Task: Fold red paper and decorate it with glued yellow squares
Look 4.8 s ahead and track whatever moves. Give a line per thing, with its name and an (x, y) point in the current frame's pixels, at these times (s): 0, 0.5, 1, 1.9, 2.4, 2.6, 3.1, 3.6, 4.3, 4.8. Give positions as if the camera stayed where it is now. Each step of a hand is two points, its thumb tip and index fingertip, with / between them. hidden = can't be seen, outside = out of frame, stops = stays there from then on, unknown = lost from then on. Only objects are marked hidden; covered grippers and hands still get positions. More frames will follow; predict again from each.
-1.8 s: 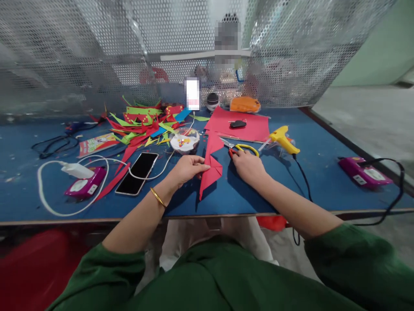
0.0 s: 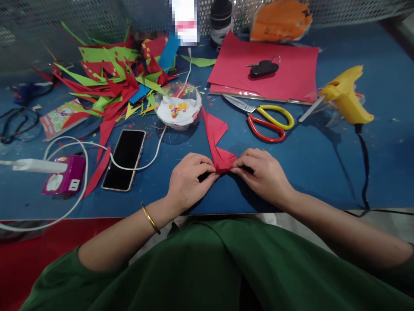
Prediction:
left hand: (219, 171)/(217, 174) (216, 168)/(213, 174) (216, 167)/(213, 172) (217, 166)/(213, 160) (225, 181)/(222, 162) (227, 199)/(226, 169) (226, 202)/(224, 172) (223, 196)/(219, 166) (223, 197)/(223, 172) (224, 198)/(223, 173)
right hand: (231, 167)/(233, 170) (230, 166)/(234, 169) (231, 166)/(236, 169) (230, 166)/(237, 168) (232, 166)/(237, 169) (233, 165)/(237, 169) (230, 195)/(223, 171) (226, 200)/(222, 173) (227, 199)/(221, 172) (226, 203)/(223, 175)

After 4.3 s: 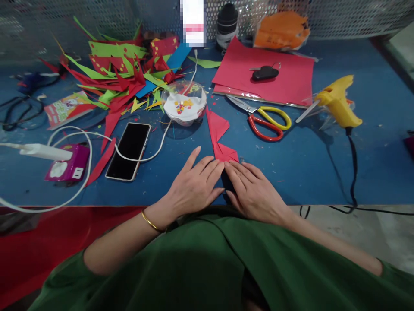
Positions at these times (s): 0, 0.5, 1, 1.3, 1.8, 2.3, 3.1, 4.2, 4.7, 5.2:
folded red paper cutout: (219, 141) (218, 141) (218, 142) (218, 142) (217, 140) (218, 141) (218, 142) (222, 141) (227, 141) (240, 156)
left hand: (223, 188)/(223, 165) (224, 190)/(223, 167) (221, 191)/(222, 167) (220, 192)/(222, 166) (220, 191)/(221, 166) (223, 186)/(219, 157) (221, 181)/(223, 167) (221, 139)/(215, 134) (212, 140)/(213, 140) (252, 129)/(255, 121)
right hand: (226, 191)/(222, 166) (226, 194)/(223, 168) (234, 191)/(235, 169) (228, 194)/(227, 168) (225, 194)/(224, 169) (226, 194)/(225, 170) (235, 186)/(232, 168) (232, 147)/(234, 151) (232, 128)/(229, 134) (246, 154)/(250, 159)

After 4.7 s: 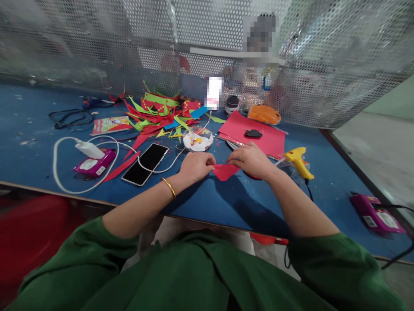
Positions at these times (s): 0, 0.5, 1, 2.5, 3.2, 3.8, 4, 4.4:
folded red paper cutout: (224, 170) (232, 181) (228, 173) stops
left hand: (214, 167)/(215, 168) (241, 164)/(244, 159) (225, 181)/(221, 184) (219, 185)/(219, 187) (221, 184)/(218, 187) (219, 183)/(216, 186) (219, 184)/(216, 185) (217, 179)/(221, 178)
right hand: (229, 162)/(227, 166) (236, 180)/(239, 186) (234, 180)/(233, 182) (233, 185)/(232, 189) stops

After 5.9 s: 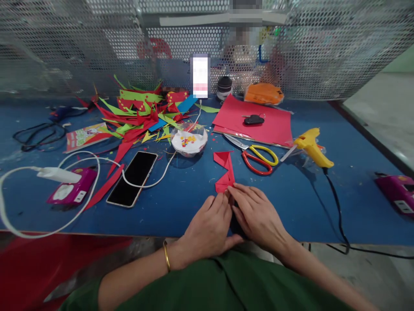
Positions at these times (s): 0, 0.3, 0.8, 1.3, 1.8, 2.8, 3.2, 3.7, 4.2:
folded red paper cutout: (227, 172) (227, 172) (227, 172) (228, 173) (227, 170) (226, 171) (228, 172) (229, 173) (228, 163)
left hand: (246, 240)/(233, 200) (245, 238)/(232, 197) (237, 238)/(222, 201) (241, 240)/(230, 198) (249, 234)/(235, 195) (240, 227)/(234, 197) (241, 233)/(232, 197) (228, 208)/(228, 190) (228, 174)/(224, 177)
right hand: (237, 204)/(228, 190) (236, 209)/(231, 192) (236, 210)/(231, 189) (243, 209)/(238, 187) (237, 209)/(232, 187) (231, 214)/(231, 189) (232, 215)/(233, 190) (243, 198)/(240, 180) (249, 169)/(242, 164)

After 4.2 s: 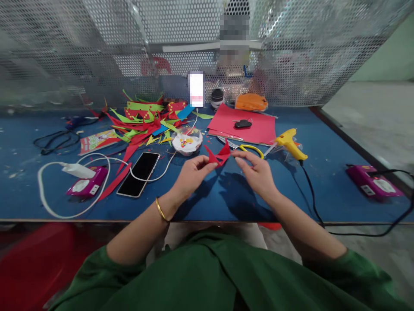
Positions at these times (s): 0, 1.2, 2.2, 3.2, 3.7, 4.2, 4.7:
folded red paper cutout: (219, 156) (209, 164) (216, 169) (207, 165) (207, 165) (223, 162) (203, 154)
yellow hot glue gun: (290, 144) (290, 144) (290, 144) (287, 142) (287, 141) (326, 135) (241, 131)
left hand: (218, 164)/(216, 167) (177, 160)/(183, 163) (208, 168)/(208, 167) (161, 122)/(167, 138) (181, 138)/(181, 134) (224, 159)/(224, 163) (210, 141)/(210, 142)
right hand: (235, 160)/(230, 157) (229, 160)/(230, 164) (233, 175)/(229, 173) (286, 148)/(293, 144) (289, 151)/(293, 147) (301, 144)/(302, 142) (221, 139)/(229, 136)

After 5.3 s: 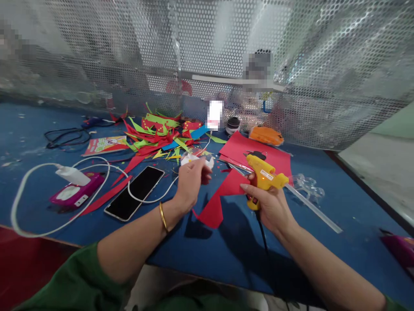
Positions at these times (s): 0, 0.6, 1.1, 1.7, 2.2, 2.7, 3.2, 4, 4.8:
folded red paper cutout: (220, 194) (214, 189) (216, 196) (218, 197) (218, 204) (214, 200) stops
yellow hot glue gun: (265, 176) hidden hidden (315, 167) (261, 183) (261, 201) (253, 205) stops
left hand: (210, 158)/(213, 173) (229, 177)/(228, 180) (229, 183)/(228, 186) (232, 185)/(229, 189) (234, 189)/(234, 192) (226, 179)/(230, 183) stops

